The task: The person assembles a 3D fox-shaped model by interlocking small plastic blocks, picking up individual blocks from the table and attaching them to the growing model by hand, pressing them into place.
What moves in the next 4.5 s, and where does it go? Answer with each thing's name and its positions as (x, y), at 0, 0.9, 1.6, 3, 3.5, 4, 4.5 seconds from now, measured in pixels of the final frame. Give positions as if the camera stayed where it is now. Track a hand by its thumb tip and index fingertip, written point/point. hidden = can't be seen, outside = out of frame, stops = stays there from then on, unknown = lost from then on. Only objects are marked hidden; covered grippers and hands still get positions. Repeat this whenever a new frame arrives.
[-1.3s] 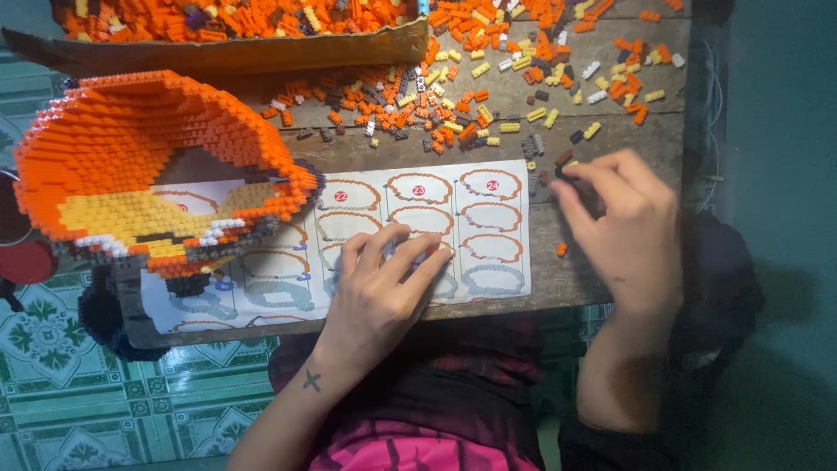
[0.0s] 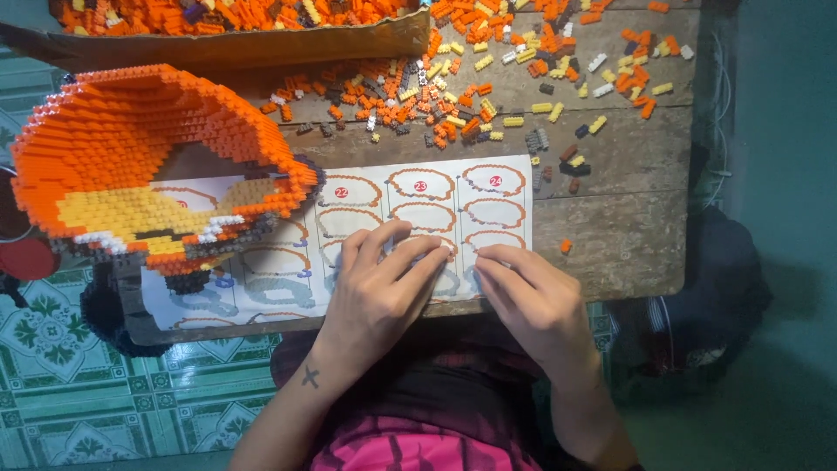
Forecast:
small dark block: hidden hidden hidden (485, 254) (474, 250) (463, 247) (459, 249)
right hand: (486, 258)/(475, 262) (462, 255)/(462, 257) (465, 252)/(460, 262) (486, 254)/(484, 251) (480, 252)/(475, 251) (468, 255)/(467, 254) (467, 255)/(464, 256)

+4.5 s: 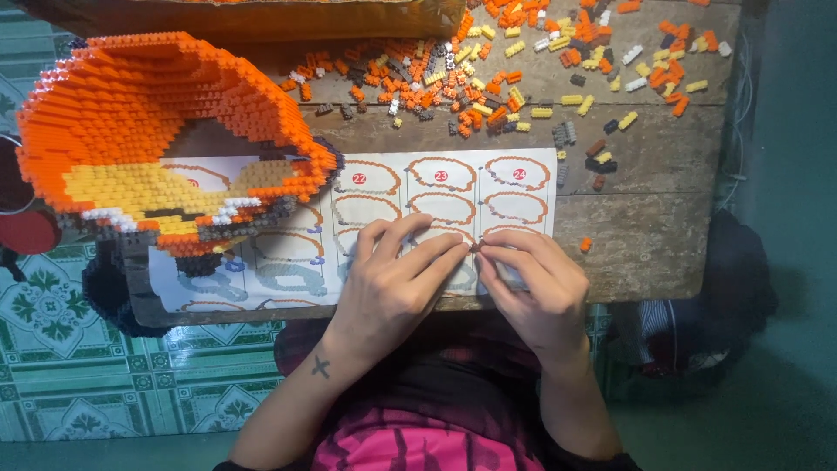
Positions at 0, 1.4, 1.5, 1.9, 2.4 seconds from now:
left hand: (456, 256)/(468, 246) (449, 276)/(469, 242) stops
right hand: (485, 248)/(482, 249) (422, 105)/(419, 96) (444, 124)/(440, 106) (538, 248)/(539, 227) (514, 263)/(518, 252)

